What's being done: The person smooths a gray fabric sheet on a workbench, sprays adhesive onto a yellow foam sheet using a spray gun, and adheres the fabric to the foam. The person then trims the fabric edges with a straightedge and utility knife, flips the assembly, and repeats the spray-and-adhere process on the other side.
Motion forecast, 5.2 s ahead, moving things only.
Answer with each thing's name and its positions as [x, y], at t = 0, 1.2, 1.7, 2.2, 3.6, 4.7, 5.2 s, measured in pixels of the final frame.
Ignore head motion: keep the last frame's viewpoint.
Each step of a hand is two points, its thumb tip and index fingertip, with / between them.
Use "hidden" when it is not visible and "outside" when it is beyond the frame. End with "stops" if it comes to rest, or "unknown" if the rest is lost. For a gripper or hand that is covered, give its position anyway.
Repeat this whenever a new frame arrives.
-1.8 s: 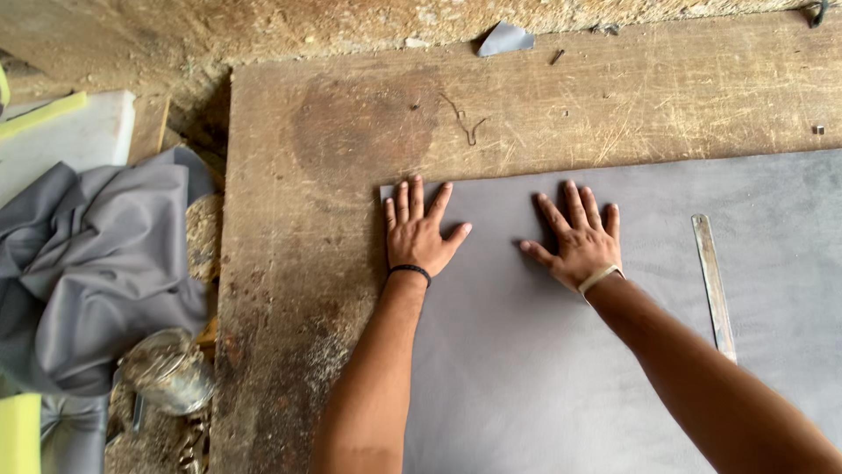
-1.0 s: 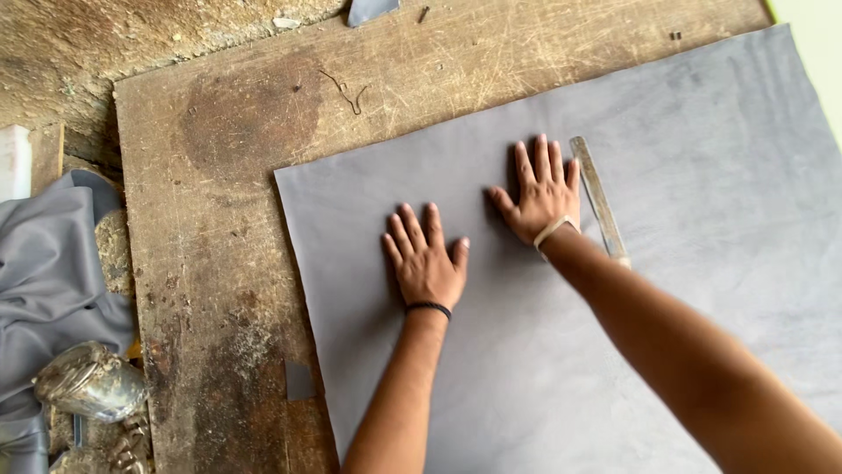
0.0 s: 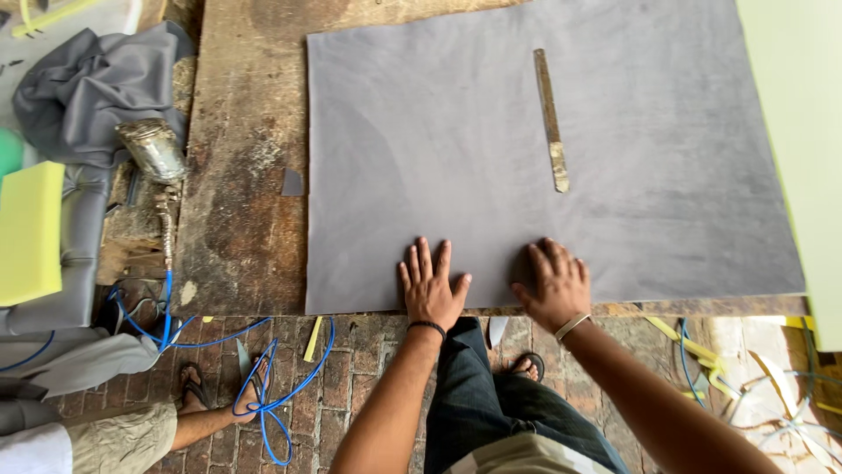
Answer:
gray fabric sheet: [533, 165] [533, 165] [533, 165] [533, 165] [460, 170] [419, 187] [419, 187]
metal spray gun: [155, 161] [155, 161] [155, 161] [155, 161] [155, 161] [149, 190] [131, 177]
blue air hose: [270, 402] [270, 402] [270, 402] [270, 402] [270, 402] [270, 402] [215, 376]
left hand: [468, 274]/[444, 239] [393, 88]/[372, 62] [401, 111]/[376, 90] [531, 256]/[506, 218] [409, 189]/[395, 156] [177, 191]/[117, 197] [136, 173]/[93, 156]
right hand: [519, 279]/[541, 238] [461, 58]/[482, 30] [500, 167]/[524, 135] [589, 267]/[601, 230] [425, 193]/[431, 176] [302, 244]/[308, 241] [233, 244]/[242, 240]

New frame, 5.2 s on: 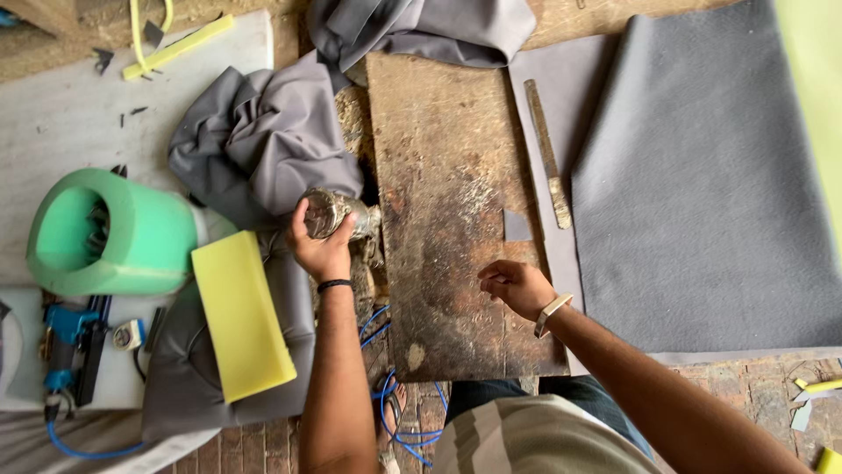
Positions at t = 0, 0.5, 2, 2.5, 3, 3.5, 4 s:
metal spray gun: [339, 217] [404, 211] outside outside outside outside outside
blue air hose: [392, 408] [428, 400] [737, 268] [783, 326] [733, 390] [758, 369] [786, 354]
left hand: [352, 212]/[307, 199] [425, 194]/[355, 157] [787, 323]/[771, 344] outside outside outside outside
right hand: [482, 281]/[479, 274] [405, 308]/[444, 244] outside outside outside outside outside

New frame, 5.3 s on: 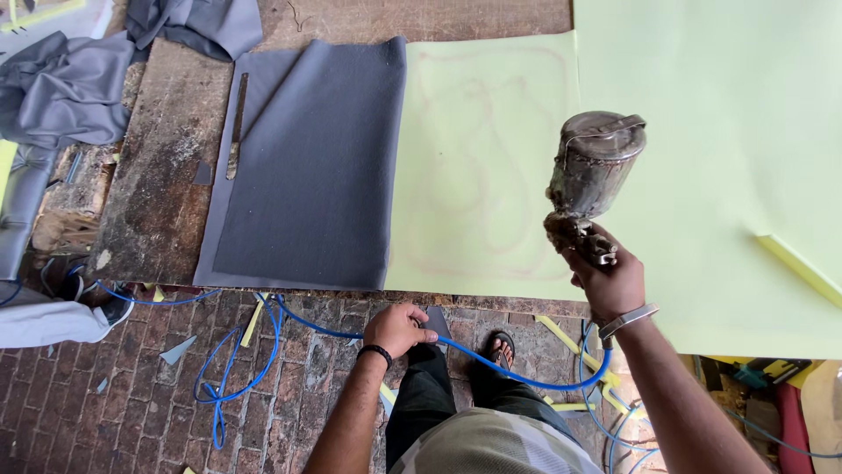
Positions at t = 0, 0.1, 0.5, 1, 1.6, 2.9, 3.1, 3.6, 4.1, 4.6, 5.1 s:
gray fabric sheet: [309, 165] [309, 165] [309, 165] [309, 165] [309, 165] [241, 142] [306, 157] [379, 169] [397, 182] [384, 185] [393, 196]
metal spray gun: [592, 184] [579, 176] [520, 131] [258, 156] [96, 173] [109, 140] stops
blue air hose: [487, 365] [479, 368] [408, 337] [136, 380] [176, 354] hidden hidden hidden hidden [77, 312] [77, 312]
left hand: [437, 338]/[424, 320] [428, 346]/[418, 327] [351, 328]/[342, 314] [251, 285]/[248, 245] [122, 241]/[130, 235] [329, 262]/[342, 238] [366, 263]/[374, 229] [484, 261]/[476, 249] [582, 278]/[602, 247] [385, 203]/[347, 192] [396, 182]/[367, 175]
right hand: [568, 256]/[582, 230] [561, 246]/[573, 220] [488, 204]/[509, 174] [238, 226]/[268, 190] [192, 246]/[209, 232] [341, 221]/[326, 202] [479, 226]/[470, 203] [621, 286]/[627, 284] [609, 291]/[625, 290] [488, 259]/[485, 254] [429, 263]/[423, 254]

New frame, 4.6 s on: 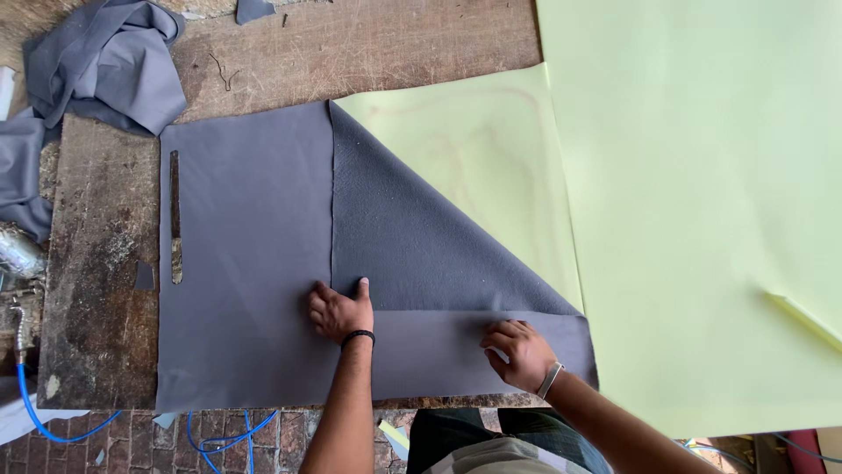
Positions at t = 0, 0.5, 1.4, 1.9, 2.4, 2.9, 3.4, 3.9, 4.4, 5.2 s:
gray fabric sheet: [362, 263] [373, 268] [370, 221] [393, 222] stops
left hand: [366, 282]/[320, 278] [375, 257]/[341, 250] [490, 134]/[481, 139] [415, 125]/[391, 97] [417, 113]/[393, 87] [481, 257]/[467, 219] [515, 357]/[503, 312] [436, 262]/[418, 227] [431, 125]/[417, 92] [446, 211]/[434, 175]
right hand: [491, 353]/[487, 347] [425, 365]/[416, 352] [404, 170]/[414, 133] [492, 86]/[519, 46] [510, 139]/[554, 111] [529, 263]/[582, 239] [540, 344]/[586, 311] [468, 262]/[490, 222] [474, 100]/[508, 66] [527, 221]/[581, 207]

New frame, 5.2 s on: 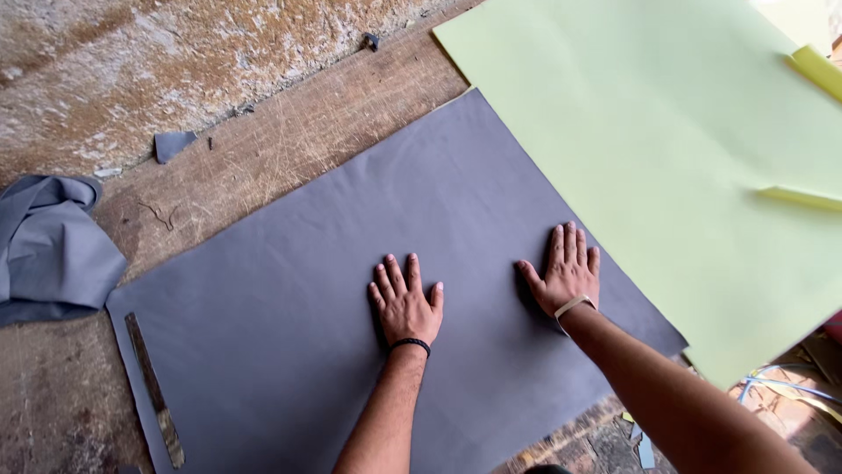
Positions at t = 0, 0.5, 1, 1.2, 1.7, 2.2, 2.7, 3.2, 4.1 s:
gray fabric sheet: [395, 303] [395, 303] [395, 303] [395, 303] [395, 303] [379, 334] outside outside outside
metal ruler: [154, 388] [154, 388] [154, 388] [154, 388] [137, 398] [118, 414] [90, 438] stops
left hand: [437, 288]/[409, 258] outside outside outside/[221, 470] [225, 456]/[186, 431] [193, 453]/[222, 428] outside outside outside
right hand: [521, 262]/[562, 227] [584, 419]/[617, 372] outside outside outside [414, 444]/[418, 446] outside outside unknown

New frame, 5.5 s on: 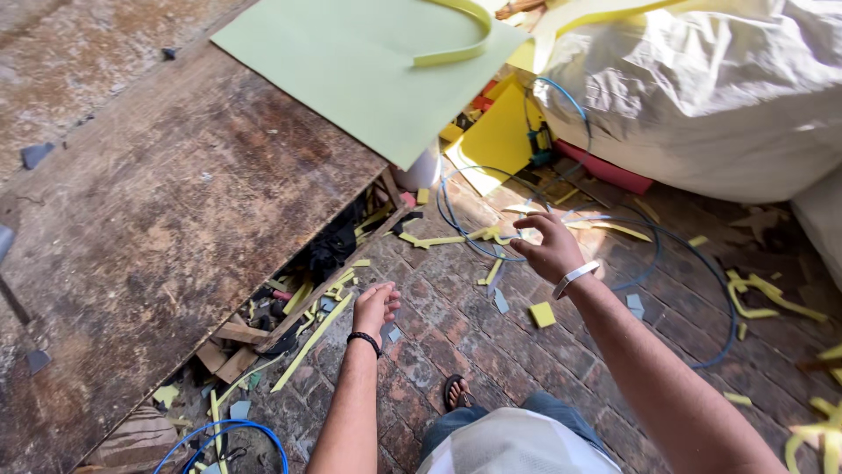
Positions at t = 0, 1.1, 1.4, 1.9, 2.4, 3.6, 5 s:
large yellow foam sheet: [368, 66] [340, 41] [351, 42] [324, 48] [212, 119] [191, 172] [45, 244]
curved yellow foam strip: [482, 37] [472, 57] [566, 172] hidden hidden hidden hidden
left hand: [389, 287]/[394, 287] [337, 171]/[329, 178] [338, 159]/[326, 178] [260, 195]/[255, 201] [143, 286]/[140, 295] [141, 386]/[124, 396] outside
right hand: [513, 245]/[518, 226] [512, 120]/[526, 125] [554, 163]/[561, 168] [446, 113]/[462, 110] [354, 198]/[372, 200] [252, 274]/[268, 282] outside/[1, 336]

